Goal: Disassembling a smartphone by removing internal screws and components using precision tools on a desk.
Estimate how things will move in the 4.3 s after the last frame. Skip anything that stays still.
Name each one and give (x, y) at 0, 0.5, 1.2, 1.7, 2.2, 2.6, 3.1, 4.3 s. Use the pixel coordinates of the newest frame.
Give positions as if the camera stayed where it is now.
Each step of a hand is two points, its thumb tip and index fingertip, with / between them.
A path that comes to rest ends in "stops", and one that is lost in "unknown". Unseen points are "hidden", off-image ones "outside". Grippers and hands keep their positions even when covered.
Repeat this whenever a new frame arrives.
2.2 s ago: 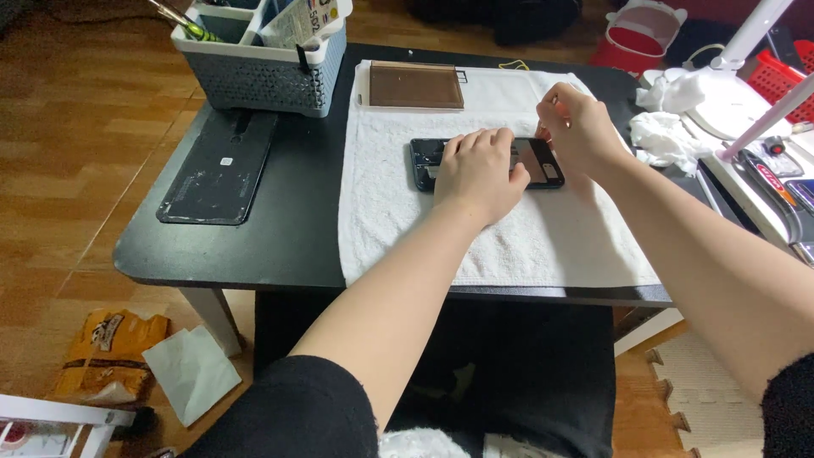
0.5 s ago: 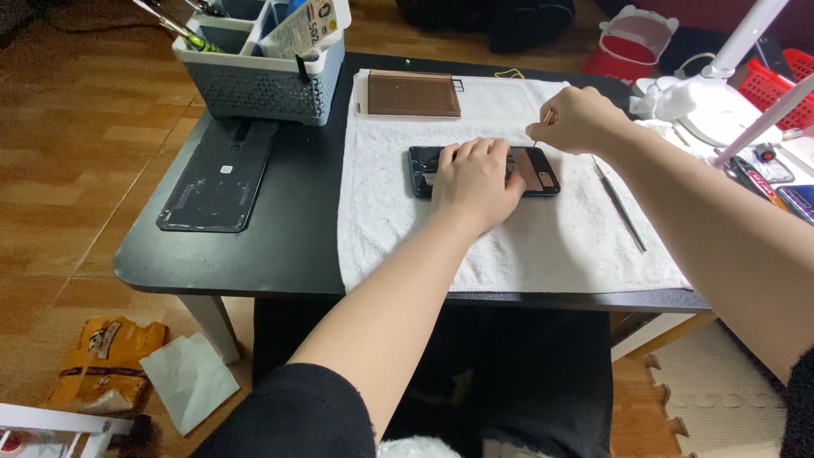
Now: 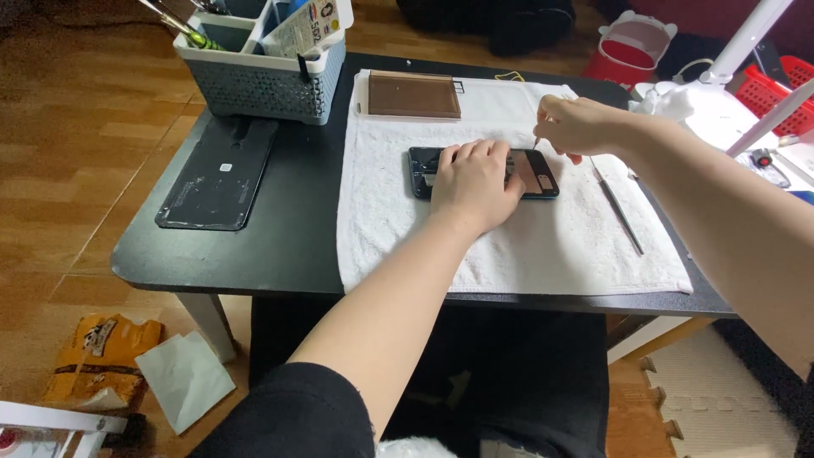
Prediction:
small metal screwdriver bit: (538, 139) (538, 140) (539, 139) (538, 140) (539, 139) (532, 140) (491, 114) hidden
left hand: (520, 171)/(507, 161) (522, 169)/(508, 160) (518, 174)/(509, 159) (518, 174)/(509, 157) (522, 169)/(505, 155) (424, 103)/(433, 111) (415, 106)/(425, 105) (410, 110)/(409, 110)
right hand: (537, 126)/(540, 125) (535, 124)/(539, 129) (535, 132)/(544, 134) (536, 132)/(543, 139) (538, 132)/(546, 136) (534, 131)/(555, 157) (497, 111)/(495, 121) (449, 104)/(437, 117)

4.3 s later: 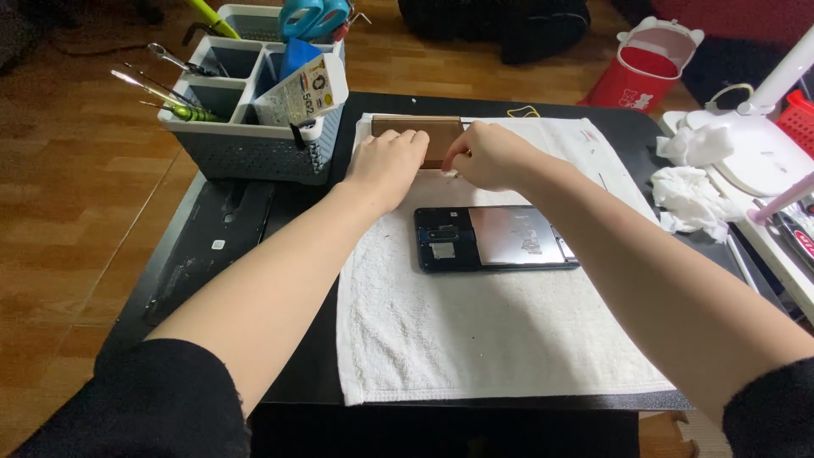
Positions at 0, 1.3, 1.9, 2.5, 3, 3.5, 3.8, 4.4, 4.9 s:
small metal screwdriver bit: hidden hidden hidden (462, 180) (463, 172) (531, 164) (522, 166) (524, 205) (527, 207)
left hand: (416, 161)/(414, 161) (410, 136)/(413, 138) (415, 123)/(409, 133) (416, 127)/(411, 137) (414, 136)/(412, 143) (416, 158)/(414, 164) (476, 170)/(481, 161) (524, 187)/(523, 191) (494, 221)/(495, 227)
right hand: (458, 162)/(445, 173) (449, 175)/(449, 164) (445, 179)/(446, 168) (450, 170)/(453, 166) (457, 166)/(460, 170) (532, 152)/(527, 150) (518, 156)/(503, 147) (520, 197)/(518, 184) (538, 213)/(527, 208)

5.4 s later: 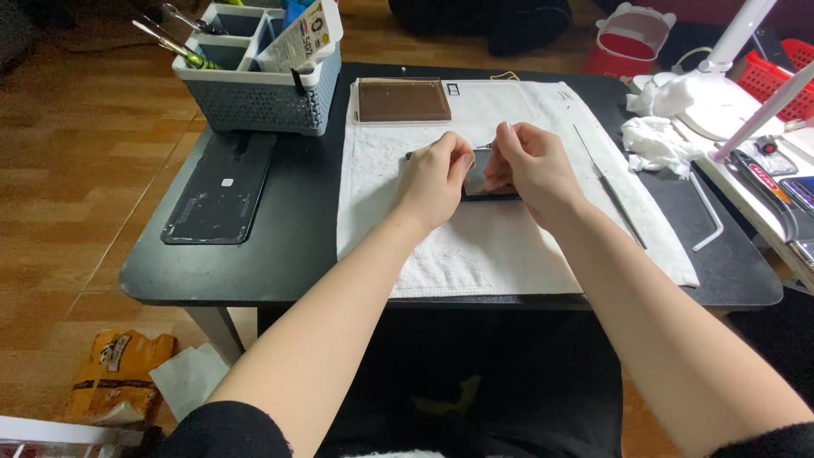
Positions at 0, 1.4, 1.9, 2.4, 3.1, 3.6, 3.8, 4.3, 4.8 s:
small metal screwdriver bit: (485, 148) (484, 151) (481, 150) (469, 142) (465, 140) (495, 134) (543, 137) stops
left hand: (469, 155)/(469, 162) (465, 153)/(465, 162) (461, 154)/(464, 162) (453, 147)/(454, 152) (450, 141)/(445, 143) (459, 145)/(449, 142) (435, 133)/(442, 136) (430, 120)/(437, 130) (427, 119)/(437, 131)
right hand: (497, 122)/(487, 150) (491, 126)/(481, 155) (487, 125)/(486, 135) (479, 109)/(467, 140) (476, 107)/(460, 135) (501, 96)/(487, 128) (543, 112)/(540, 139) (536, 121)/(533, 138) (532, 118)/(534, 138)

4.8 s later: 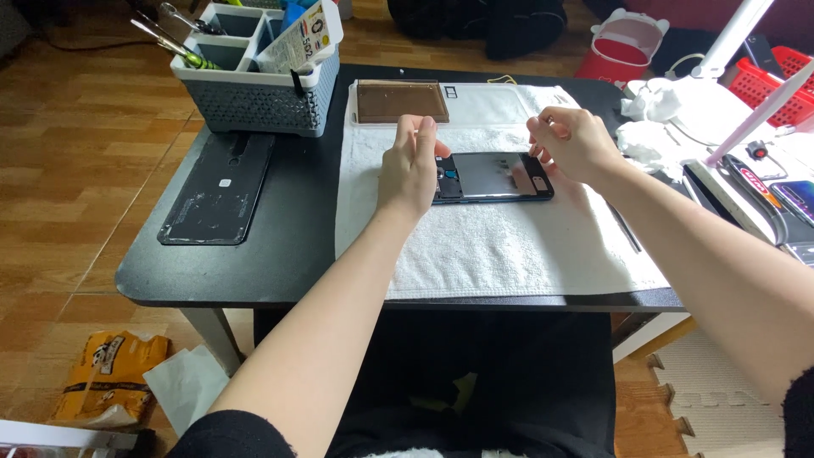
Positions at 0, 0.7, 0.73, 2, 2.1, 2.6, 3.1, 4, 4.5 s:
left hand: (426, 119)/(436, 132) (429, 120)/(436, 134) (429, 120)/(436, 134) (431, 131)/(442, 143) stops
right hand: (529, 119)/(530, 139) (532, 130)/(528, 140) (531, 130)/(528, 140) (532, 129)/(533, 131) (537, 144)/(538, 143) (519, 147)/(543, 151) (553, 150)/(527, 125) (541, 141)/(541, 136) (529, 140)/(537, 136)

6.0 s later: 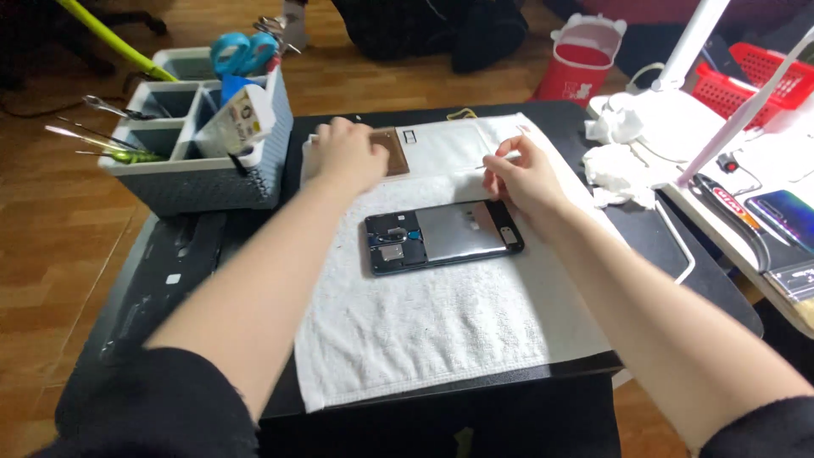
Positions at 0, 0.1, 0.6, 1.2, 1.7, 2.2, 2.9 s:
small metal screwdriver bit: (491, 163) (498, 165) (497, 170) (499, 168) (495, 170) (494, 170) (507, 181)
left hand: (379, 151)/(369, 137) (368, 151)/(358, 139) (377, 149)/(373, 142) (380, 149)/(381, 154) (367, 143)/(371, 143) (373, 154)/(371, 155) (460, 196)/(462, 188)
right hand: (482, 161)/(498, 151) (490, 162)/(501, 155) (489, 165)/(495, 159) (486, 167)/(492, 161) (484, 170)/(489, 165) (484, 169)/(489, 164) (497, 173)/(500, 186)

